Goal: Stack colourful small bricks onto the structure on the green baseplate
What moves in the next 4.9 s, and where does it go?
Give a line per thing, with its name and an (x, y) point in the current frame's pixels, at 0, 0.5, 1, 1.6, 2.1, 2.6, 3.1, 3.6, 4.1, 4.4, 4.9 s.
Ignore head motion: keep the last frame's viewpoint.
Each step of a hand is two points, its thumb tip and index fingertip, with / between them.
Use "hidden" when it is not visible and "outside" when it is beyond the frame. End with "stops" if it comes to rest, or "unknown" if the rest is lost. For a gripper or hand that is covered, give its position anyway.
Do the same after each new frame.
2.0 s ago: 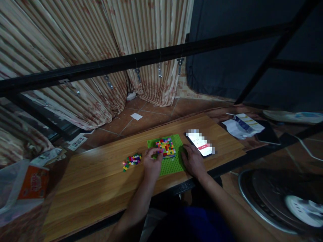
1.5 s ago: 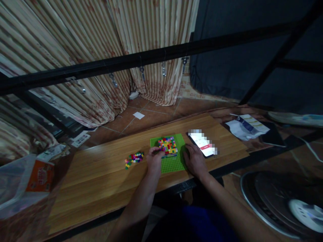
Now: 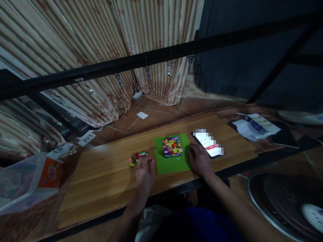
left hand: (151, 161)/(152, 161) (158, 162)/(159, 162) (156, 161)/(160, 160) (164, 152)/(166, 152) (166, 152)/(170, 150) (163, 153)/(163, 147) (166, 148)/(164, 144) (168, 149)/(165, 145) (146, 165)/(147, 160) (152, 172)/(155, 170) (152, 172)/(155, 170)

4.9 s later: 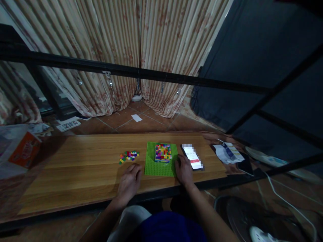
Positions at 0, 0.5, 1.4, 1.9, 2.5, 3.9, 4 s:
left hand: (140, 171)/(143, 170) (140, 172)/(143, 172) (139, 171)/(142, 170) (140, 171)/(142, 170) (141, 170)/(143, 171) (119, 167)/(122, 165) (119, 168)/(122, 166)

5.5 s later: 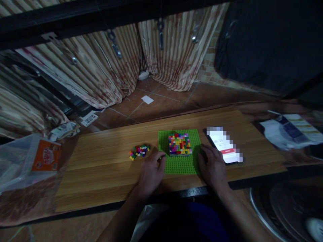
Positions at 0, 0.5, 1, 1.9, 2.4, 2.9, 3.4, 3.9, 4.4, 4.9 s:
left hand: (164, 157)/(167, 155) (168, 152)/(171, 150) (166, 150)/(168, 146) (170, 148)/(171, 146) (173, 147)/(170, 142) (175, 146)/(169, 139) (174, 145)/(168, 137) (175, 137)/(177, 133) stops
right hand: (200, 154)/(199, 147) (200, 154)/(199, 147) (200, 154)/(200, 147) (201, 154)/(199, 147) (200, 154)/(199, 147) (200, 154)/(199, 147) (200, 151)/(199, 145) (180, 136)/(182, 129) (180, 136)/(180, 132) (180, 133)/(179, 131)

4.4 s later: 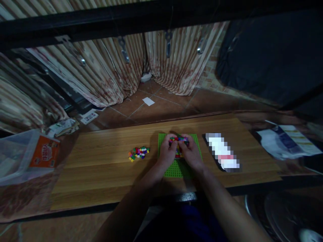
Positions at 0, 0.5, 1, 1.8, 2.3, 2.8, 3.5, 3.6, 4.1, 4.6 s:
right hand: (180, 140)/(180, 136) (180, 137)/(179, 135) (181, 138)/(179, 139) (187, 136)/(180, 137) (184, 136)/(179, 138) (185, 137)/(180, 137) (180, 143)/(180, 136) stops

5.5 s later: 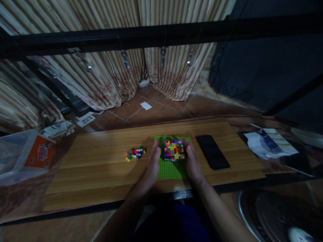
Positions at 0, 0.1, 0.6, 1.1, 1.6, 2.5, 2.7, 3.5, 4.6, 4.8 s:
left hand: (158, 148)/(159, 142) (163, 152)/(162, 144) (164, 149)/(163, 142) (137, 163)/(138, 162) (127, 165)/(129, 163) (131, 165)/(132, 161) (131, 165)/(134, 161) (131, 162)/(133, 157) (131, 162)/(134, 159) (128, 160)/(132, 157)
right hand: (188, 146)/(184, 139) (183, 147)/(181, 139) (180, 143)/(177, 136) (181, 145)/(178, 140) (181, 145)/(178, 140) (178, 146)/(177, 140) stops

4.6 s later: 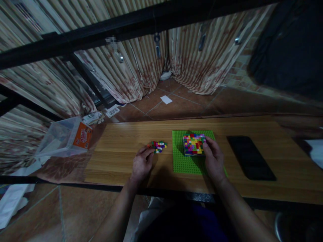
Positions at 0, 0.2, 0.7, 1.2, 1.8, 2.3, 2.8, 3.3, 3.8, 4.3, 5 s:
small pink brick: hidden hidden hidden (160, 147) (184, 150) (192, 151) (193, 150) (192, 148) (190, 146) (192, 147) hidden
left hand: (152, 153)/(155, 150) (150, 151)/(153, 149) (153, 147)/(155, 147) (161, 147)/(160, 146) (182, 152)/(184, 150) (190, 152)/(194, 152) (191, 153)/(195, 152) (190, 154)/(193, 148) (189, 148)/(191, 143) (191, 148)/(195, 148) (189, 149)/(194, 148)
right hand: (205, 144)/(204, 137) (204, 144)/(203, 138) (204, 144)/(204, 137) (204, 144)/(203, 137) (204, 143)/(204, 137) (204, 143)/(203, 137) (204, 143)/(203, 137) (204, 143)/(203, 137) (205, 143)/(203, 136) (204, 143)/(203, 137) (242, 148)/(247, 143)

